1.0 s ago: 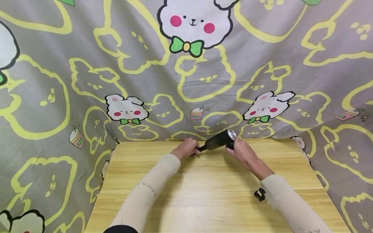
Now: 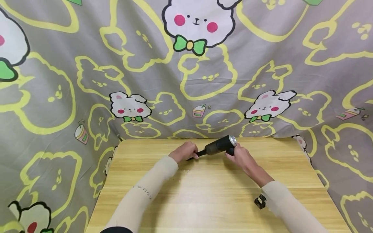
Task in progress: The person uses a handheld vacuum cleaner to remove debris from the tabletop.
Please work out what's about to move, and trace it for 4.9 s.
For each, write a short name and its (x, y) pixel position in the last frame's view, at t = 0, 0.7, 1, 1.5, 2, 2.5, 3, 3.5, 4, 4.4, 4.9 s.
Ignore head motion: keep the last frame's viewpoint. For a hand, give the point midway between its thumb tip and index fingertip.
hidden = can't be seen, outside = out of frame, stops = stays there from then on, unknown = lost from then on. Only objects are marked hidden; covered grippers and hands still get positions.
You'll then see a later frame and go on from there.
black handheld vacuum cleaner: (220, 146) (212, 149) (211, 149) (217, 153) (229, 159) (231, 157) (227, 155) (217, 155) (213, 156) (209, 154) (204, 152)
left hand: (198, 159) (190, 160) (188, 161) (192, 161) (203, 162) (205, 159) (202, 158) (192, 159) (188, 161) (185, 160) (181, 158)
right hand: (232, 151) (224, 155) (222, 156) (227, 163) (239, 171) (240, 169) (235, 167) (225, 166) (221, 167) (217, 165) (212, 162)

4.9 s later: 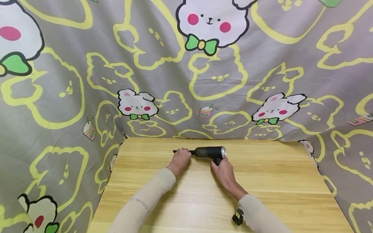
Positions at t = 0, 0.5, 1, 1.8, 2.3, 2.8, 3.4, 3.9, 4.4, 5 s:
black handheld vacuum cleaner: (209, 153) (201, 150) (197, 150) (189, 139) (188, 132) (191, 131) (197, 131) (200, 132) (203, 138) (201, 142)
left hand: (186, 158) (178, 158) (173, 159) (172, 150) (173, 145) (177, 144) (183, 145) (186, 146) (187, 151) (183, 156)
right hand: (217, 163) (209, 161) (205, 159) (200, 145) (199, 137) (203, 136) (209, 136) (212, 138) (216, 143) (213, 148)

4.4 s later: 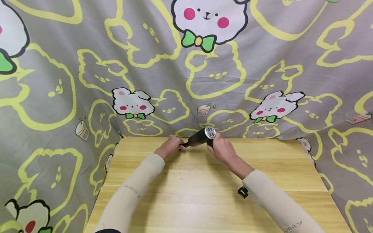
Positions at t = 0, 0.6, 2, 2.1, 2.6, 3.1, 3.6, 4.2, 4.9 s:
black handheld vacuum cleaner: (200, 137) (198, 141) (193, 147) (193, 148) (194, 148) (199, 149) (201, 152) (205, 152) (210, 152)
left hand: (184, 150) (180, 155) (175, 163) (176, 164) (177, 163) (181, 166) (183, 170) (186, 171) (191, 170)
right hand: (214, 142) (211, 147) (206, 151) (206, 152) (207, 152) (212, 155) (216, 157) (219, 157) (225, 156)

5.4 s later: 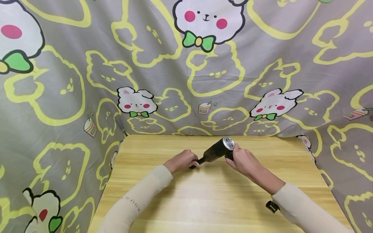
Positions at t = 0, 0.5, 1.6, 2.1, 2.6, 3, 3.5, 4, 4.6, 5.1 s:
black handheld vacuum cleaner: (217, 150) (218, 154) (213, 163) (213, 166) (215, 165) (211, 161) (207, 159) (203, 157) (205, 154) (204, 152)
left hand: (198, 167) (194, 172) (188, 186) (190, 192) (191, 190) (188, 182) (183, 179) (181, 175) (184, 169) (182, 167)
right hand: (232, 154) (232, 161) (226, 167) (226, 171) (227, 169) (225, 166) (219, 165) (217, 163) (218, 160) (216, 160)

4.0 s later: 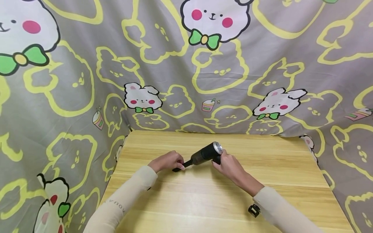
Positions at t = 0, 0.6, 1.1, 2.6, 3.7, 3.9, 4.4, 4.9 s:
black handheld vacuum cleaner: (206, 153) (207, 151) (206, 149) (196, 146) (204, 147) (207, 148) (211, 149) (218, 151)
left hand: (184, 170) (186, 164) (184, 162) (175, 161) (184, 164) (186, 165) (188, 168) (193, 168)
right hand: (218, 159) (220, 156) (218, 156) (207, 154) (218, 152) (220, 153) (225, 153) (231, 157)

